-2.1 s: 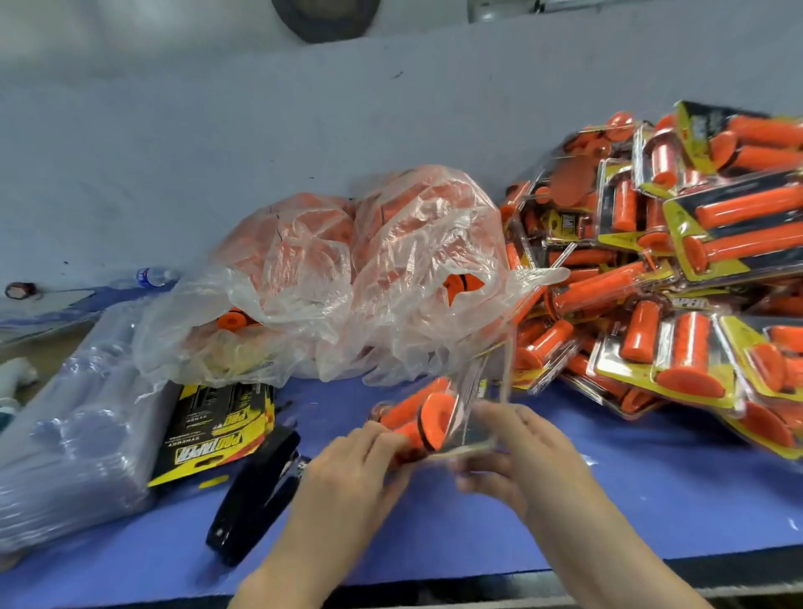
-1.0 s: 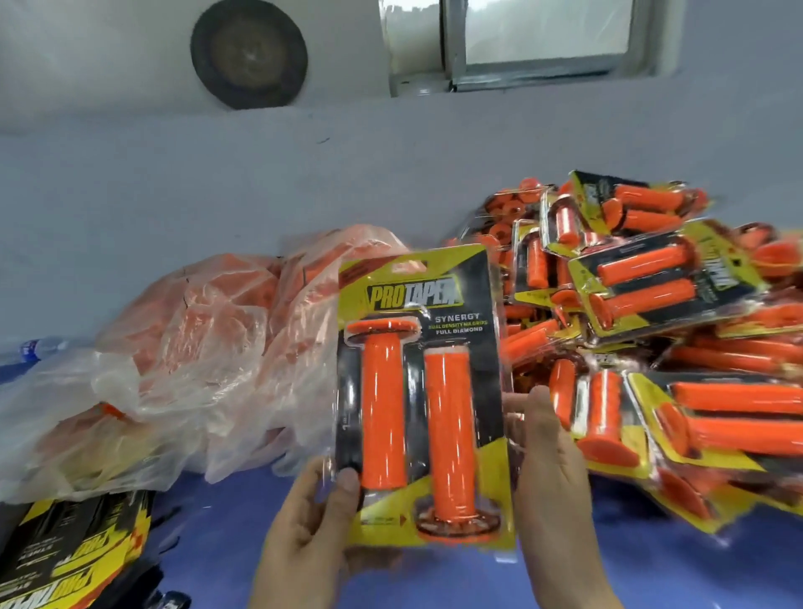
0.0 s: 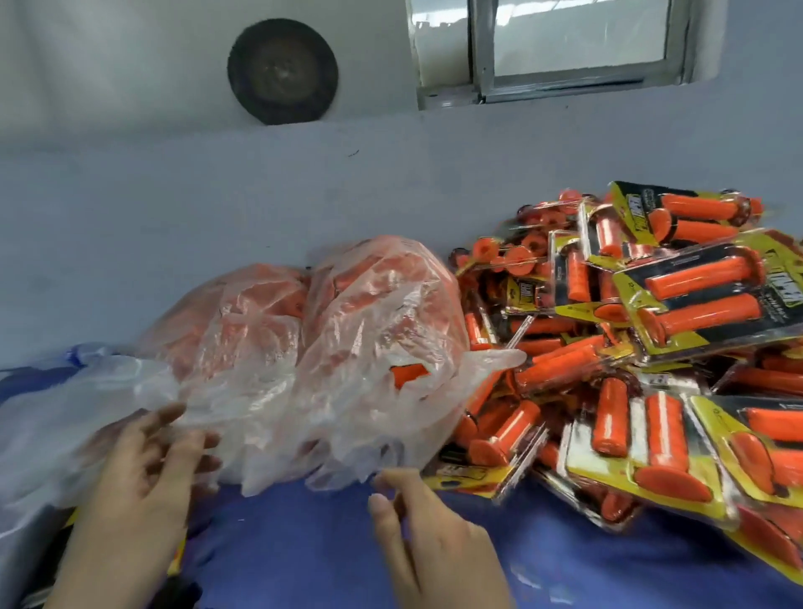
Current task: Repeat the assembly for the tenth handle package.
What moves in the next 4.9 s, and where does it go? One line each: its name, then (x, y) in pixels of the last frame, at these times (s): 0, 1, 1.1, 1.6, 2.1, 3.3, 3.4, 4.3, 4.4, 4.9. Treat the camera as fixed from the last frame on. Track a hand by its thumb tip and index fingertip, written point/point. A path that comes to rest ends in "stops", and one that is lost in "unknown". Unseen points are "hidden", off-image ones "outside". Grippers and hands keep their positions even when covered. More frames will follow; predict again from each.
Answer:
clear plastic clamshell: hidden hidden hidden hidden outside outside outside hidden outside (413, 480)
left hand: (189, 432)/(194, 409) outside outside outside outside outside outside unknown
right hand: (376, 488)/(380, 456) outside/(148, 581) outside/(154, 582) outside/(153, 581) outside outside outside outside outside (563, 502)/(542, 485)

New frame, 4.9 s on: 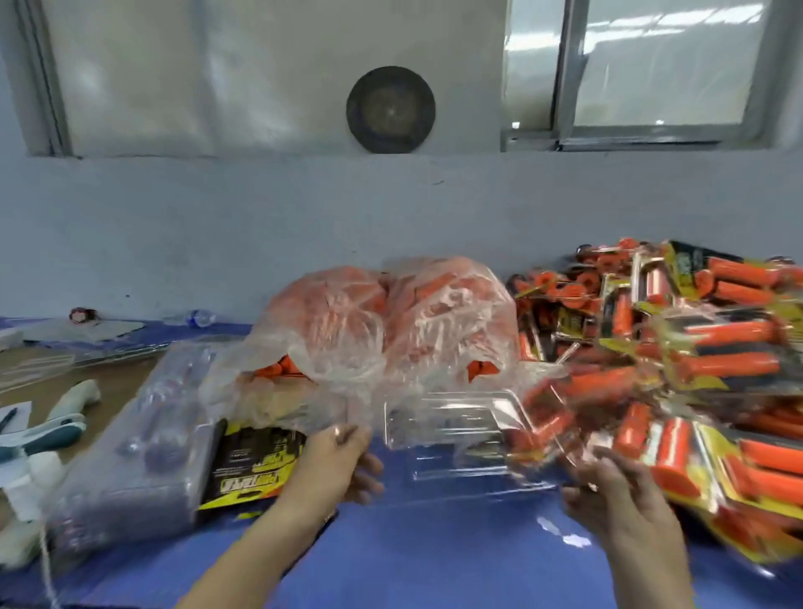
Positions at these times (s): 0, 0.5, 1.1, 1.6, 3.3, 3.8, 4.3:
clear plastic clamshell: (496, 439) (513, 531) (498, 530) (474, 508) stops
black backing card: hidden hidden hidden (274, 453) (243, 431) outside (172, 410)
yellow and black ProTaper card: hidden hidden (270, 462) (274, 462) (236, 409) (313, 411) (298, 457)
left hand: (366, 430)/(371, 446) (381, 494)/(350, 470) (279, 462)/(279, 445) (272, 445)/(258, 451) (254, 411)/(256, 407) outside (158, 388)/(161, 392)
right hand: (600, 462)/(587, 452) (533, 564)/outside (427, 489)/(425, 504) (435, 480)/(431, 492) (306, 384)/(282, 390) (358, 380)/(341, 391) (347, 415)/(366, 442)

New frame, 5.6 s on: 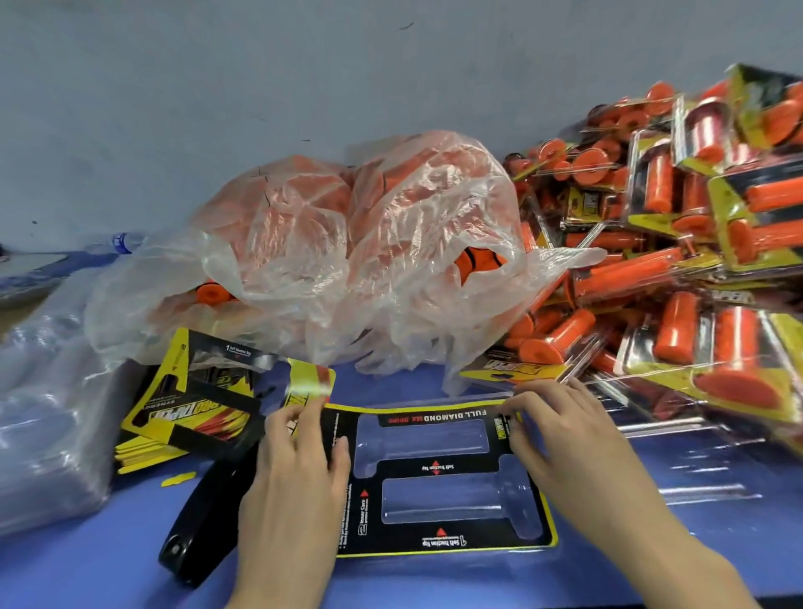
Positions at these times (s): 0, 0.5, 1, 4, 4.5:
black backing card: (433, 477) (451, 490) (457, 498) (444, 493) (444, 493)
orange handle grip: hidden hidden hidden (487, 326) (419, 374)
left hand: (347, 456)/(325, 407) (374, 460)/(374, 419) (382, 514)/(365, 421) (414, 358)/(409, 346) (357, 383)/(362, 393)
right hand: (517, 431)/(510, 421) (531, 445)/(524, 434) (525, 455)/(527, 431) (470, 336)/(460, 314) (557, 283)/(512, 275)

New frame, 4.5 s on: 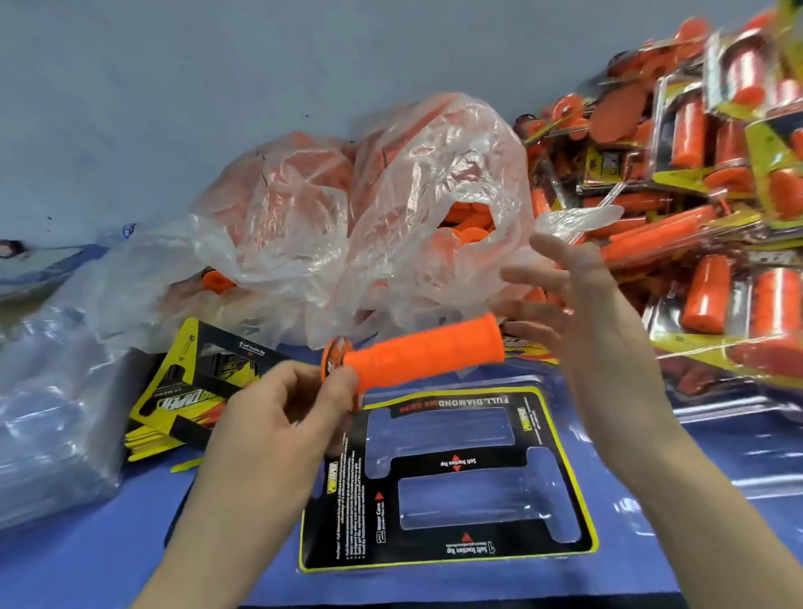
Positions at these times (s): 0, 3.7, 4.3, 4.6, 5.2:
orange handle grip: (414, 354) (455, 434) stops
orange handle grip: hidden (292, 317) (426, 366) (484, 465) (503, 496)
left hand: (347, 366)/(357, 376) (289, 290)/(298, 299) (413, 404)/(414, 341) (467, 489)/(471, 443) (478, 502)/(478, 460)
right hand: (568, 247)/(519, 242) (381, 331)/(367, 296) (503, 342)/(456, 324) (677, 337)/(641, 320) (757, 506)/(793, 530)

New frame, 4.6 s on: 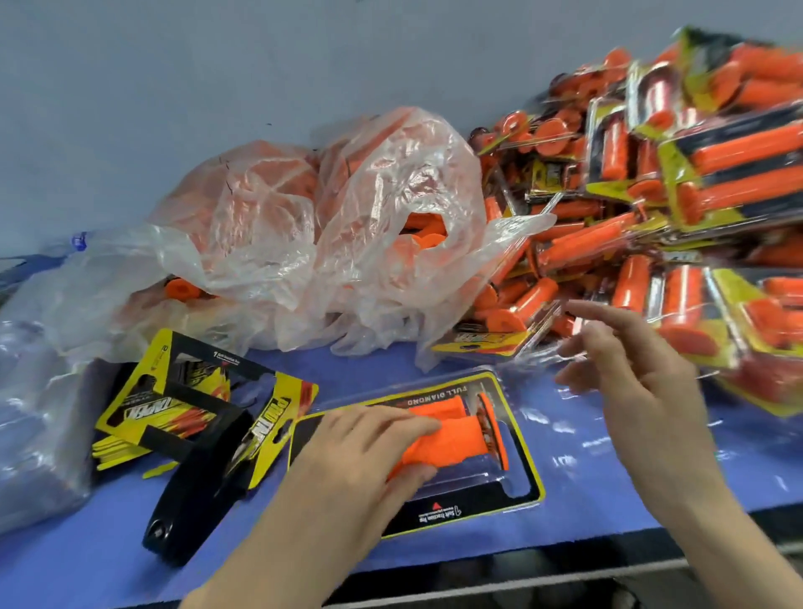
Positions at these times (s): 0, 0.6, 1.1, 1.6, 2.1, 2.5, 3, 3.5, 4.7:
clear plastic clamshell: (533, 433) (534, 434) (413, 442) (410, 454) (391, 442) (416, 446) (433, 484) (429, 473) (463, 439)
black backing card: (420, 458) (420, 458) (420, 458) (405, 458) (386, 443) (411, 446) (427, 491) (425, 477) (458, 439)
orange handle grip: (433, 411) (433, 411) (433, 411) (418, 425) (407, 422) (424, 420) (404, 448) (392, 445) (439, 416)
orange handle grip: (445, 442) (463, 468) (443, 485) (450, 484) (428, 474) (460, 465) (469, 463) (439, 426) (462, 455)
left hand: (431, 463)/(434, 425) (441, 474)/(441, 440) (214, 566)/(214, 528) (405, 551)/(427, 525) (453, 511)/(463, 504) (344, 489)/(343, 487) (357, 551)/(377, 525) (346, 542)/(362, 533) (384, 483)/(388, 476)
right hand: (596, 323)/(568, 310) (669, 461)/(696, 478) (507, 503)/(464, 460) (497, 535)/(489, 514) (503, 511)/(506, 505) (549, 488)/(549, 479) (475, 508)/(474, 526) (524, 528)/(466, 535) (515, 470)/(511, 476)

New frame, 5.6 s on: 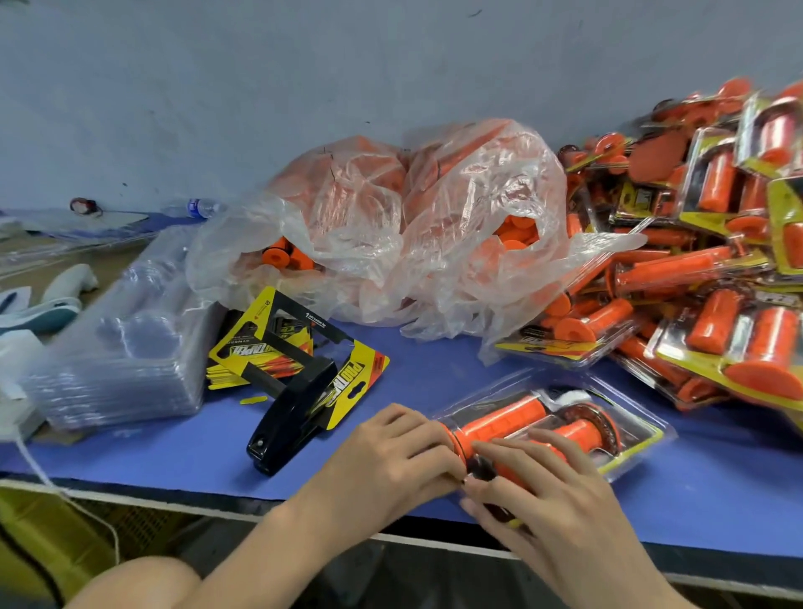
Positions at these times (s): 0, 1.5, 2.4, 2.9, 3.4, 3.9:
clear plastic clamshell: (552, 442) (480, 430) (497, 412) (506, 410) (514, 407) (517, 410)
black backing card: (548, 443) (476, 429) (494, 410) (504, 408) (511, 405) (515, 408)
orange handle grip: (499, 424) (495, 401) (513, 392) (516, 390) (531, 389) (529, 392)
orange handle grip: (558, 443) (505, 448) (512, 433) (515, 430) (524, 427) (531, 439)
black stapler: (292, 414) (292, 414) (310, 392) (301, 397) (464, 517) (490, 477)
left hand: (464, 481)/(458, 467) (485, 462)/(496, 477) (333, 403)/(315, 396) (303, 346)/(341, 376) (503, 451)/(481, 494) (519, 418)/(521, 479)
right hand: (467, 494)/(475, 494) (623, 456)/(591, 433) (533, 475)/(534, 476) (532, 476)/(535, 474) (541, 469)/(544, 472) (535, 478)/(539, 479)

